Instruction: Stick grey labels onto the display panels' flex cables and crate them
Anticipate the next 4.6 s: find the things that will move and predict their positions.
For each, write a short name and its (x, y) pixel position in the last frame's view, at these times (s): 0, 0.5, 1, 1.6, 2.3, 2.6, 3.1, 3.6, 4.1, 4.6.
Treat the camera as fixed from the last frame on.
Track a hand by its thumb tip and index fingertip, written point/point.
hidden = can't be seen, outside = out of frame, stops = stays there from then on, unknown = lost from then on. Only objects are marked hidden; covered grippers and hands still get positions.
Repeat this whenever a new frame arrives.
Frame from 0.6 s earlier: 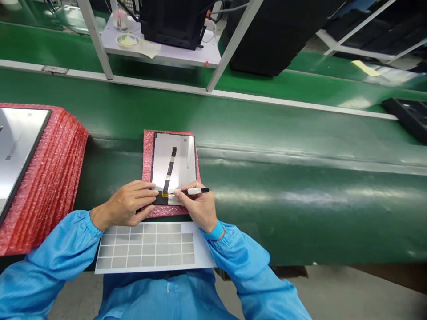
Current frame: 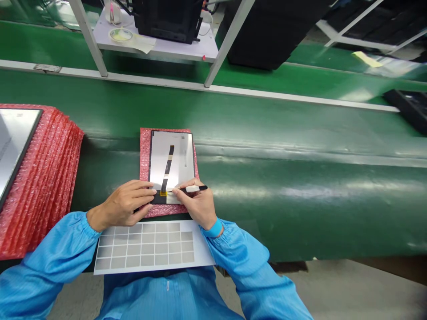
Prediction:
black and white tweezers: (189, 188) (188, 188) (188, 188) (192, 187) (193, 186) (193, 185) (222, 199) (219, 238) (215, 238) (215, 239)
left hand: (151, 204)/(156, 199) (150, 204)/(156, 200) (151, 218)/(164, 200) (155, 229)/(169, 200) (147, 218)/(159, 201) (150, 218)/(163, 198) (159, 238)/(167, 234) (180, 266)/(192, 243) stops
right hand: (173, 189)/(180, 190) (174, 188)/(180, 191) (173, 189)/(180, 190) (176, 185)/(183, 187) (177, 184)/(183, 187) (178, 184)/(184, 187) (201, 199)/(204, 196) (203, 236)/(204, 236) stops

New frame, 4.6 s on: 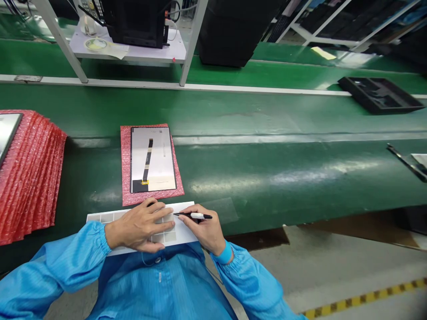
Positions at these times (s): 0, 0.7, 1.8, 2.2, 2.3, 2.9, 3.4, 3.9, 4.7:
black and white tweezers: (193, 215) (197, 217) (194, 186) (170, 178) stops
small grey label: hidden hidden (164, 189) (146, 183) stops
left hand: (164, 245)/(174, 225) (160, 248)/(175, 228) (155, 223)/(160, 218) (135, 191)/(139, 189) (136, 192)/(140, 188) (136, 192)/(140, 187) (136, 192)/(139, 188) (136, 197)/(143, 187) (138, 197)/(144, 186)
right hand: (180, 215)/(182, 215) (182, 217)/(184, 216) (178, 185)/(183, 185) (157, 178)/(163, 180) stops

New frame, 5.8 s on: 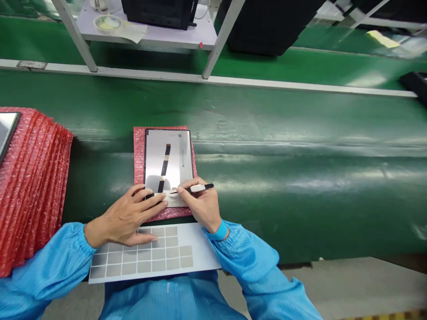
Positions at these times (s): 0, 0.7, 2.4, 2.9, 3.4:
display panel with black flex cable: (168, 166) (168, 166) (169, 166) (169, 167) (160, 180)
pink bubble wrap sleeve: (165, 172) (165, 172) (166, 175) (167, 176) (160, 191)
black and white tweezers: (193, 188) (195, 186) (208, 178) (210, 179) (223, 183)
small grey label: hidden (159, 197) (156, 189) (158, 194) (139, 209)
left hand: (156, 236)/(166, 203) (146, 231)/(161, 206) (157, 170)/(152, 168) unknown
right hand: (178, 187)/(183, 190) (179, 186)/(184, 188) (193, 184)/(200, 188) (194, 188)/(196, 180) (221, 165)/(204, 179)

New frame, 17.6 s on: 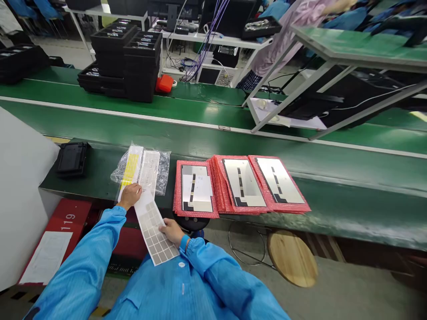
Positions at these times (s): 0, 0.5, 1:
sheet of grey labels: (154, 228) (153, 200) (152, 178)
left hand: (143, 188)/(141, 189) (137, 197)/(131, 192) (152, 201)/(155, 203)

